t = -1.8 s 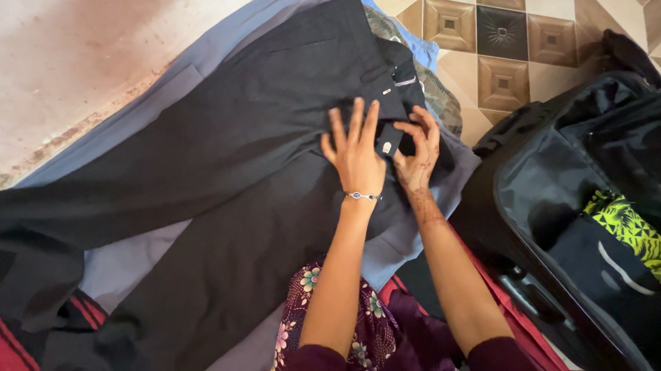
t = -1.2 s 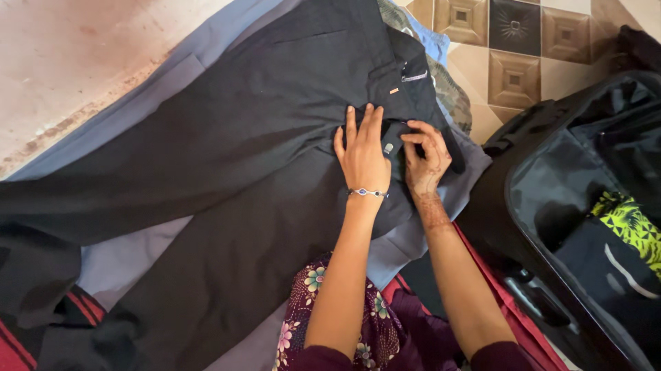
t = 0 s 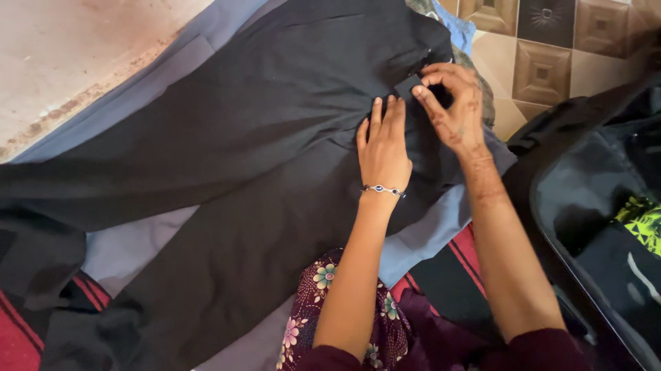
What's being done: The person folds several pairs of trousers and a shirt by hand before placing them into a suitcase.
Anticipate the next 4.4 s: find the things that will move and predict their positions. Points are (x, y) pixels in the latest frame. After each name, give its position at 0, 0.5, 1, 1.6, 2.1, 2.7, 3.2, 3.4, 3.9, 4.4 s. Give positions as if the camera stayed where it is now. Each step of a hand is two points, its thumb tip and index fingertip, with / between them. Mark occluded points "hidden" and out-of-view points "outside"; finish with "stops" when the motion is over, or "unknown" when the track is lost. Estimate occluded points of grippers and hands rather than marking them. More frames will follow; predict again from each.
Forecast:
black trousers: (284, 151) (281, 149) (283, 155) (282, 157) (284, 158) (283, 159) (285, 156) (283, 156) (277, 152) (270, 165)
left hand: (396, 146)/(399, 99) (395, 136)/(402, 101) (398, 138)/(401, 109) (394, 139)/(397, 107) (395, 139)/(397, 108) (365, 143)/(364, 123) (373, 155)/(376, 136) (371, 160)/(372, 141) (333, 150)/(332, 131) (333, 154)/(330, 138)
right hand: (417, 89)/(426, 82) (407, 76)/(422, 76) (412, 94)/(419, 88) (416, 87)/(422, 86) (430, 110)/(428, 107) (422, 103)/(426, 105) (412, 107)/(421, 104) (408, 108)/(418, 105) (408, 99)/(423, 93) (359, 149)/(361, 145)

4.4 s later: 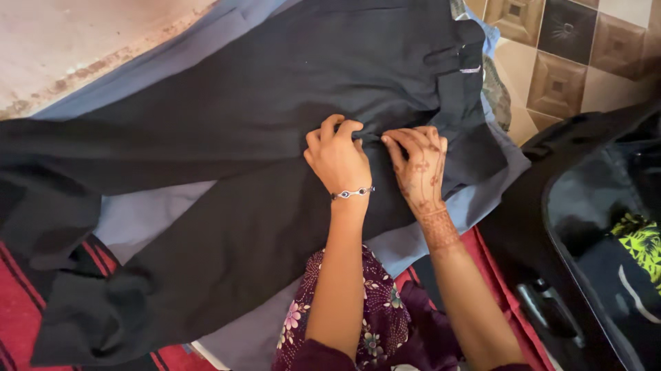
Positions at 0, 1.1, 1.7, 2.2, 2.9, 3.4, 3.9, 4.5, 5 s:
black trousers: (294, 146) (294, 155) (300, 151) (298, 150) (303, 144) (304, 135) (302, 138) (304, 129) (317, 115)
left hand: (358, 141)/(358, 125) (363, 136)/(360, 133) (383, 138)/(382, 133) (385, 136)/(381, 136) (390, 134)/(386, 134) (388, 128)/(384, 126) (383, 127)/(377, 118) (402, 166)/(394, 152) (306, 216)/(297, 195)
right hand: (386, 139)/(388, 135) (387, 135)/(395, 133) (393, 134)/(399, 132) (420, 126)/(425, 128) (444, 112)/(450, 113) (449, 120)/(466, 112) (403, 145)/(431, 115) (412, 160)/(466, 135) (370, 204)/(405, 167)

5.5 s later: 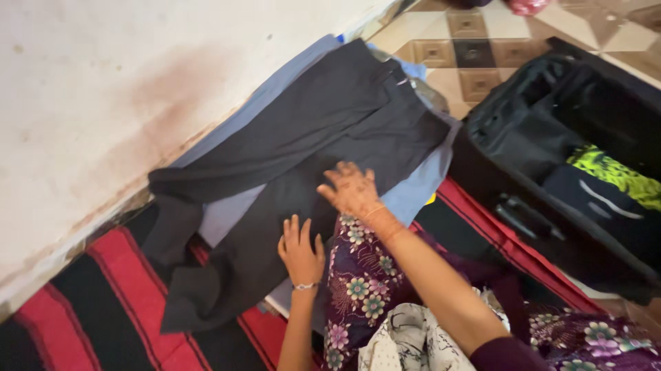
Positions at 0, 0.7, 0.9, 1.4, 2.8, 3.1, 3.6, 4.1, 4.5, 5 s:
black trousers: (315, 146) (293, 159) (292, 160) (287, 160) (294, 159) (292, 158) (305, 151) (306, 153) (309, 152) (322, 147)
left hand: (317, 238)/(306, 222) (155, 305)/(136, 311) (164, 309)/(141, 316) (119, 354)/(110, 365) (205, 297)/(190, 310) (194, 296)/(190, 292) (260, 242)/(241, 235) (247, 272)/(230, 272) (257, 256)/(240, 261) (309, 212)/(288, 195)
right hand: (322, 191)/(329, 174) (285, 256)/(274, 224) (283, 256)/(272, 224) (281, 256)/(270, 224) (282, 256)/(271, 225) (279, 252)/(273, 228) (283, 220)/(274, 226) (281, 235)/(283, 212) (275, 233)/(275, 214) (307, 196)/(307, 186)

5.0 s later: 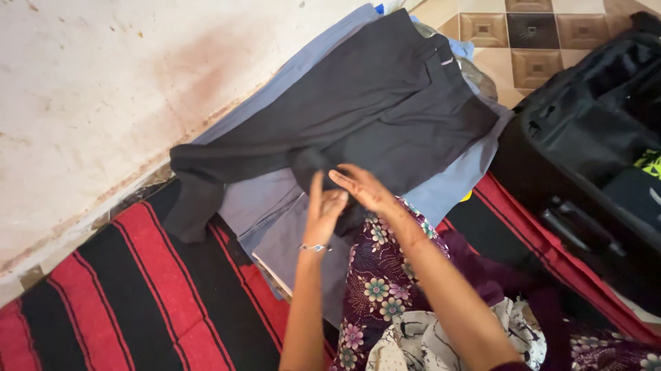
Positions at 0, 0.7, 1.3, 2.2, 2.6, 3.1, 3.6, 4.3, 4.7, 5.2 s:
black trousers: (362, 126) (364, 112) (369, 110) (368, 119) (364, 120) (353, 119) (351, 121) (344, 121) stops
left hand: (342, 196)/(321, 176) (361, 233)/(351, 205) (356, 229)/(354, 214) (362, 214)/(344, 212) (354, 225)/(347, 219) (307, 224)/(300, 224) (182, 214)/(172, 227) (105, 258)/(92, 255) (116, 263)/(99, 243) (117, 243)/(95, 226)
right hand: (341, 178)/(341, 167) (377, 163)/(381, 154) (378, 177)/(382, 155) (439, 150)/(471, 154) (441, 156)/(450, 165) (422, 158)/(450, 146) (294, 218)/(291, 206) (302, 212)/(299, 205) stops

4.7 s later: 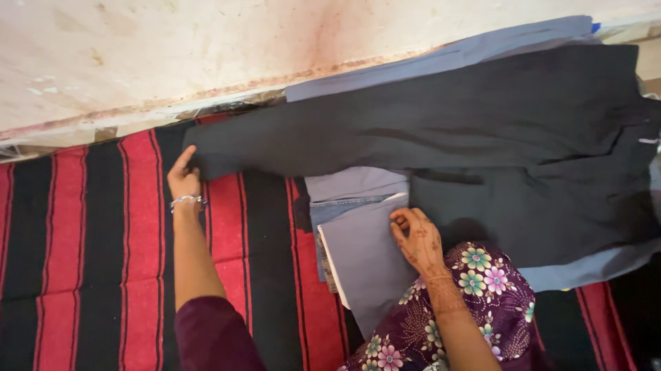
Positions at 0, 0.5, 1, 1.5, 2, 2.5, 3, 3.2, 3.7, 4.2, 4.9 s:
black trousers: (485, 153) (482, 153) (491, 154) (492, 155) (488, 157) (496, 158) (501, 161) (499, 161) (499, 167) (514, 165) (501, 163)
left hand: (200, 172)/(195, 148) (209, 157)/(199, 132) (278, 131)/(270, 123) (278, 164)/(278, 150) (260, 146)/(254, 150) (274, 141)/(261, 133) (375, 123)/(355, 114) (328, 130)/(307, 128) (332, 126)/(315, 124) (447, 97)/(429, 93) (387, 98)/(382, 103)

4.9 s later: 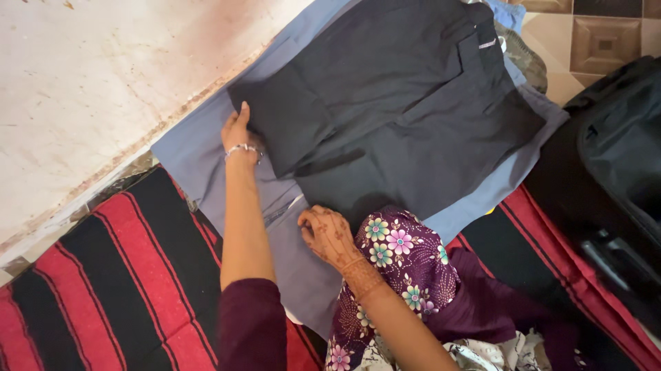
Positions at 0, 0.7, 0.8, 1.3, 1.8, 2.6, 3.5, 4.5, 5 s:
black trousers: (390, 111) (392, 112) (393, 114) (399, 111) (401, 110) (406, 114) (417, 127) (414, 134) (437, 134)
left hand: (249, 107)/(251, 111) (298, 110)/(277, 114) (320, 99)/(297, 113) (310, 82)/(307, 89) (266, 110)/(256, 119) (262, 100)/(244, 104) (335, 169)/(351, 162) (355, 246)/(361, 235) (334, 189)/(331, 177)
right hand: (304, 230)/(302, 223) (304, 230)/(302, 224) (304, 229)/(302, 223) (307, 228)/(306, 221) (295, 203)/(308, 165) (304, 185)/(308, 199) (331, 263)/(327, 264) (410, 316)/(390, 303) (479, 278)/(451, 265)

